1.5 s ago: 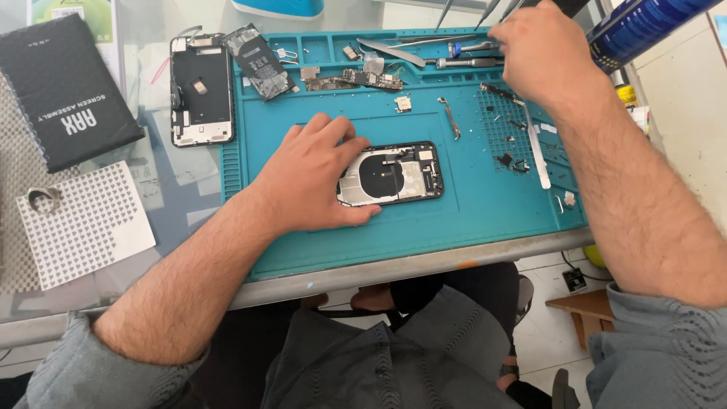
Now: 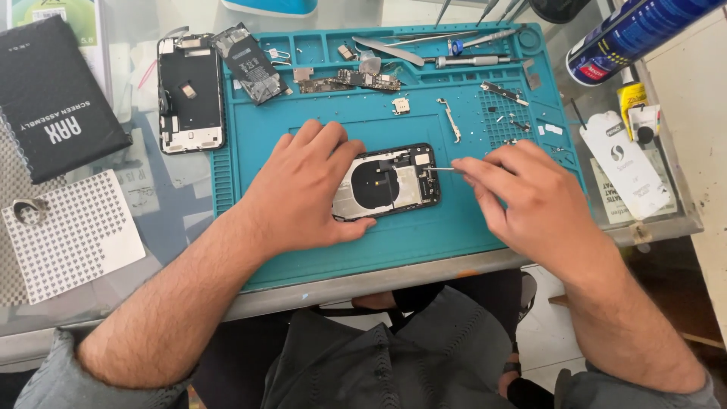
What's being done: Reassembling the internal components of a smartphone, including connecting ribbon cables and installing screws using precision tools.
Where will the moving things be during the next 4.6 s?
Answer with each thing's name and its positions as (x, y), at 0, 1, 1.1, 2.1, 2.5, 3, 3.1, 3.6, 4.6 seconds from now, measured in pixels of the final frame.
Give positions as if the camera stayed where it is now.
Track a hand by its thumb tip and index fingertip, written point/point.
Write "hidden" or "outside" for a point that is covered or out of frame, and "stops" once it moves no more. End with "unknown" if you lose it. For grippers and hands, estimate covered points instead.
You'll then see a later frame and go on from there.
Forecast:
flat metal pry tool: (457, 169) (453, 164) (453, 165) (453, 170) (458, 165) (420, 178) (420, 180) (530, 119) (498, 154)
right hand: (470, 175)/(458, 166) (454, 171)/(448, 158) (456, 170)/(451, 159) (457, 176)/(450, 165) (451, 177)/(448, 160) (416, 183)/(417, 170) (423, 182)/(414, 172) (501, 122)/(506, 113) (479, 159)/(478, 149)

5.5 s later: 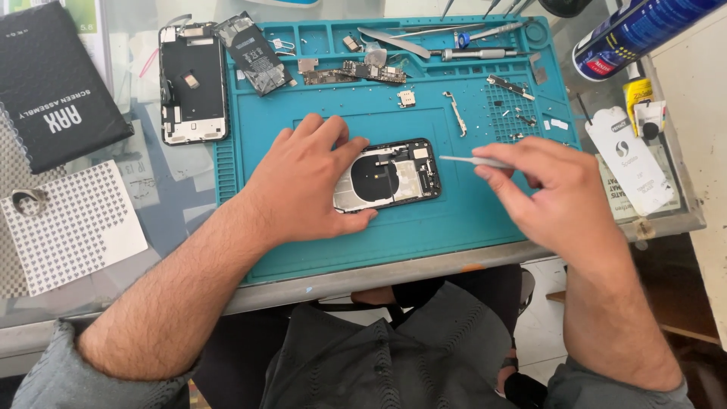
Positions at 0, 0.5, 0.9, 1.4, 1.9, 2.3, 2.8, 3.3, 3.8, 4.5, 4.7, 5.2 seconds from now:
flat metal pry tool: (484, 162) (458, 169) (452, 172) (478, 176) (448, 169) (450, 171) (458, 173) (463, 179) (462, 180) (463, 180) (458, 181) (445, 178)
left hand: (373, 218)/(363, 141) (399, 230)/(409, 175) (404, 224)/(416, 179) (396, 213)/(415, 180) (396, 212)/(415, 181) (397, 210)/(417, 180) (395, 210)/(406, 180) (395, 210)/(410, 181) (396, 210)/(410, 181) (398, 210)/(403, 173) (398, 211)/(402, 177) (394, 213)/(385, 150)
right hand: (480, 172)/(474, 155) (469, 176)/(462, 165) (464, 177)/(460, 172) (468, 182)/(452, 167) (467, 178)/(457, 167) (468, 179)/(460, 171) (470, 181)/(467, 170) (471, 188)/(466, 172) (469, 189)/(464, 173) (468, 189)/(462, 173) (465, 188)/(458, 173) (417, 190)/(445, 195)

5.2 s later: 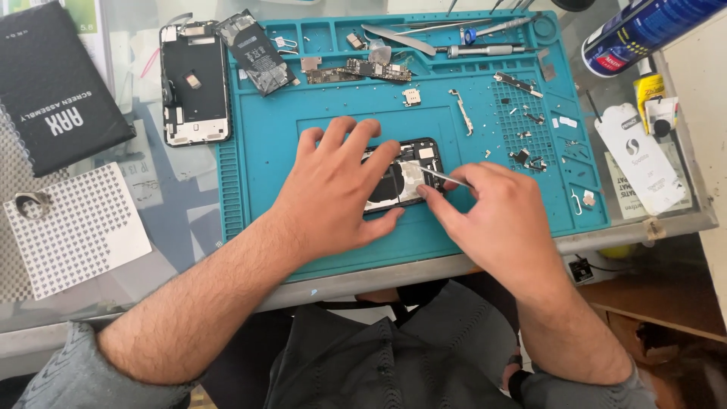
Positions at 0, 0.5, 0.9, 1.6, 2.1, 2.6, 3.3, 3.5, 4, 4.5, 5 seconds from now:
open smartphone rear housing: (389, 177) (383, 178) (383, 178) (388, 177) (389, 176) (389, 176) (389, 177) (386, 178) (386, 178) (400, 182) (408, 110)
flat metal pry tool: (450, 178) (445, 167) (446, 169) (517, 156) (510, 155) (567, 127) (494, 149) (494, 152) (507, 148) (519, 127) (553, 151)
narrow black vibration motor: (431, 180) (430, 177) (431, 178) hidden hidden (498, 153) stops
left hand: (398, 214)/(389, 150) (395, 214)/(371, 142) (394, 214)/(370, 144) (394, 214)/(370, 145) (394, 214)/(371, 144) (389, 216)/(364, 141) (380, 220)/(368, 143) (378, 220)/(366, 142) (376, 221)/(368, 141) (368, 216)/(391, 143) (365, 193)/(319, 179)
right hand: (422, 191)/(450, 195) (420, 187)/(445, 200) (438, 180)/(441, 192) (510, 161)/(510, 161) (498, 159)/(503, 158) (557, 146)/(548, 135) (504, 165)/(495, 168) (502, 167)/(497, 156) (516, 166)/(503, 169) (478, 162)/(498, 173) (487, 163)/(513, 179)

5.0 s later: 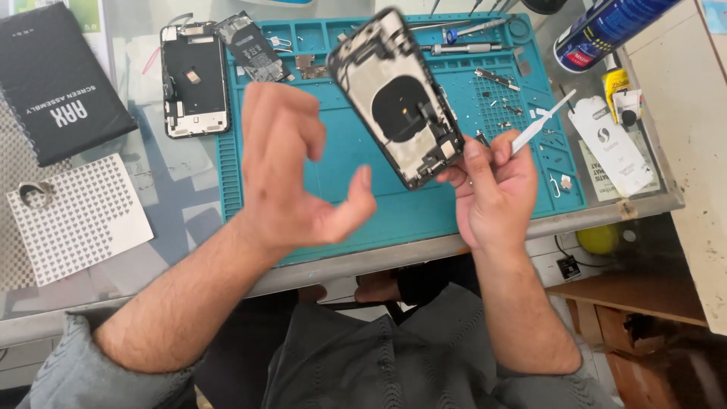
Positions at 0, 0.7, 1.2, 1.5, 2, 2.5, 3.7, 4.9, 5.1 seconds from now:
open smartphone rear housing: (396, 100) (330, 95) (337, 97) (342, 97) (349, 101) (350, 99) (347, 97) stops
flat metal pry tool: (529, 133) (448, 156) (394, 171) (393, 166) (393, 149) (397, 147) (412, 169) (414, 182) (414, 171)
black and silver speaker module: (448, 149) (448, 149) (448, 149) (448, 149) (360, 147) (360, 148) (360, 148) (364, 156) (357, 148)
left hand: (359, 165)/(317, 152) (354, 146)/(380, 120) (351, 134)/(376, 124) (357, 136)/(381, 120) (359, 136)/(373, 120) (363, 136)/(375, 118) (360, 135)/(380, 125) (355, 135)/(366, 134) (355, 133)/(366, 133)
right hand: (470, 147)/(495, 161) (436, 96)/(440, 146) (390, 156)/(371, 147) (384, 161)/(367, 147) (377, 152)/(367, 145) (378, 157)/(368, 150) (378, 157)/(370, 153) (381, 169)/(373, 165) (375, 156)/(369, 155)

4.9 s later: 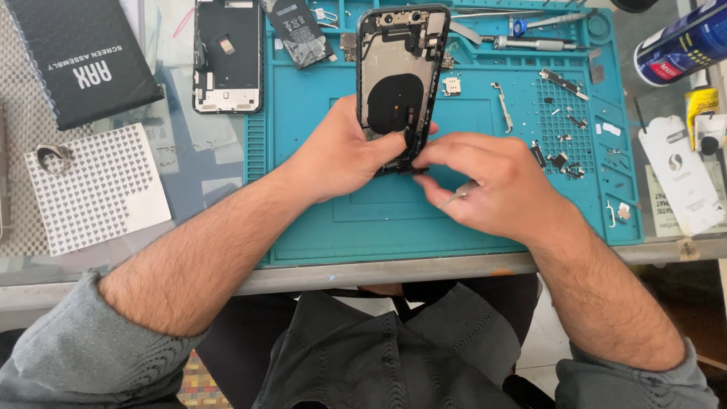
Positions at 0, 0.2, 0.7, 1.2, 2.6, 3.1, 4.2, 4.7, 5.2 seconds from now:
open smartphone rear housing: (400, 90) (399, 90) (400, 91) (398, 93) (402, 92) (408, 84) (390, 80) (387, 79) (384, 78)
flat metal pry tool: (459, 194) (463, 183) (462, 176) (463, 176) (455, 180) (471, 196) (504, 171) (511, 168) (521, 164)
black and silver speaker module: (417, 168) (412, 159) (413, 159) (412, 159) (412, 161) (421, 164) (420, 158) stops
left hand: (403, 137)/(417, 138) (403, 134)/(418, 137) (405, 136)/(423, 134) (404, 135)/(425, 126) (407, 141)/(433, 119) (409, 133)/(433, 130) (407, 144)/(436, 115) stops
right hand: (423, 174)/(416, 170) (420, 161)/(414, 159) (424, 157)/(414, 155) (425, 158)/(416, 157) (422, 163)/(416, 156) (426, 173)/(421, 162) (432, 157)/(429, 153) (433, 157)/(432, 153) (438, 154)/(436, 152)

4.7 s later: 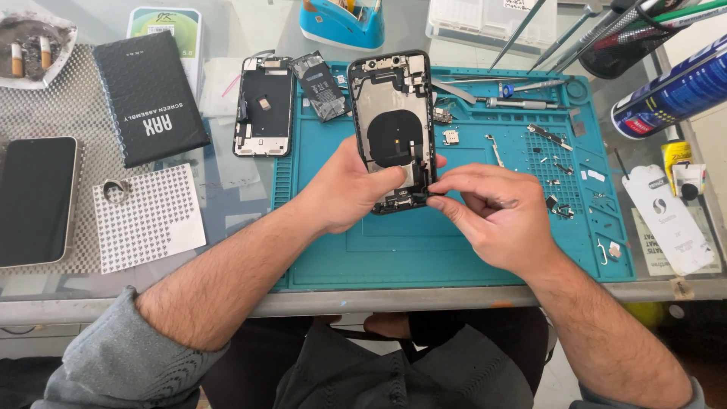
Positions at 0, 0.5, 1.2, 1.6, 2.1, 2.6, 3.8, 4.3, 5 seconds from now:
flat metal pry tool: (499, 204) (508, 202) (510, 197) (512, 195) (556, 175) (560, 144) (598, 110) (590, 117) (575, 124)
black and silver speaker module: (421, 194) (423, 192) (424, 190) (425, 188) (462, 166) (473, 158) (552, 123) (546, 135) (535, 141)
right hand: (433, 195)/(431, 192) (437, 193)/(435, 191) (439, 191)/(440, 187) (438, 188)/(440, 185) (474, 167)/(476, 160) (489, 155)/(484, 147) (558, 118)/(557, 107) (552, 127)/(551, 126) (538, 134)/(540, 132)

